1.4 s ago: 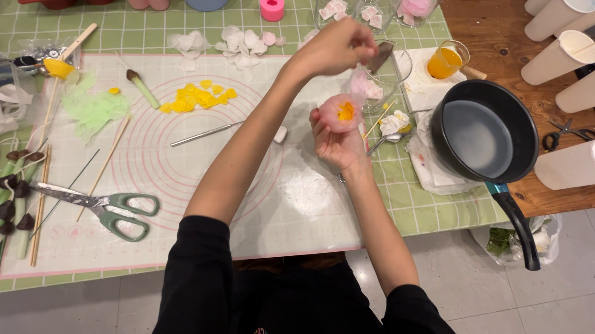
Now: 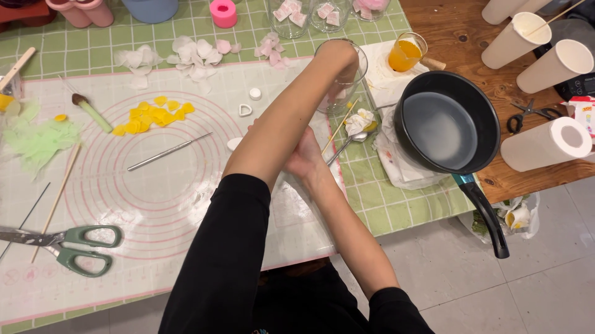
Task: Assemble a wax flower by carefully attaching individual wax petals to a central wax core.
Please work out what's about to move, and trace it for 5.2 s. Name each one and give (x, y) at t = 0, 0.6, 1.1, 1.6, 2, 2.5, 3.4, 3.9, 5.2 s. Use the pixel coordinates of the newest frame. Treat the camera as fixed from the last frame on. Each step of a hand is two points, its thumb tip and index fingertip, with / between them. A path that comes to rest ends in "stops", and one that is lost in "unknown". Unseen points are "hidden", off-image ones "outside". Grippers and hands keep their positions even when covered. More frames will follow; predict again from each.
pink wax flower with yellow center: hidden (277, 128) (288, 123) (281, 121) (278, 123) (277, 124) (288, 120) (292, 121) (292, 124)
pale pink wax petal: hidden (364, 50) (394, 74) (423, 96) hidden hidden (294, 82) hidden hidden
left hand: (339, 96)/(336, 92) (360, 52)/(361, 53) (385, 39)/(382, 37) (419, 84)/(428, 77) (427, 104)/(440, 101) (424, 111)/(438, 108) (291, 72)/(297, 66) (284, 109)/(304, 92) (278, 114)/(296, 97)
right hand: (289, 112)/(262, 118) (290, 107)/(265, 112) (301, 107)/(279, 108) (275, 122)/(267, 109) (292, 106)/(260, 109) (293, 105)/(259, 110) (309, 94)/(276, 104) (309, 94)/(279, 97) (304, 99)/(287, 99)

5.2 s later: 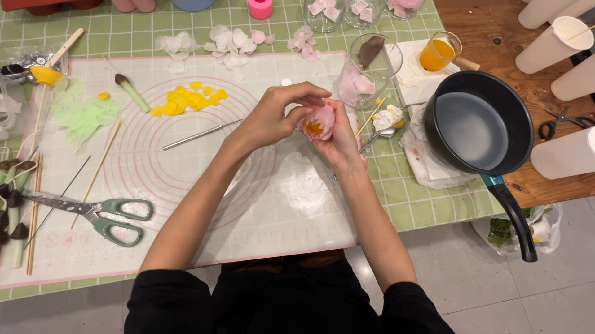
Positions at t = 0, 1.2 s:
left hand: (307, 111)/(327, 95) (307, 139)/(311, 123)

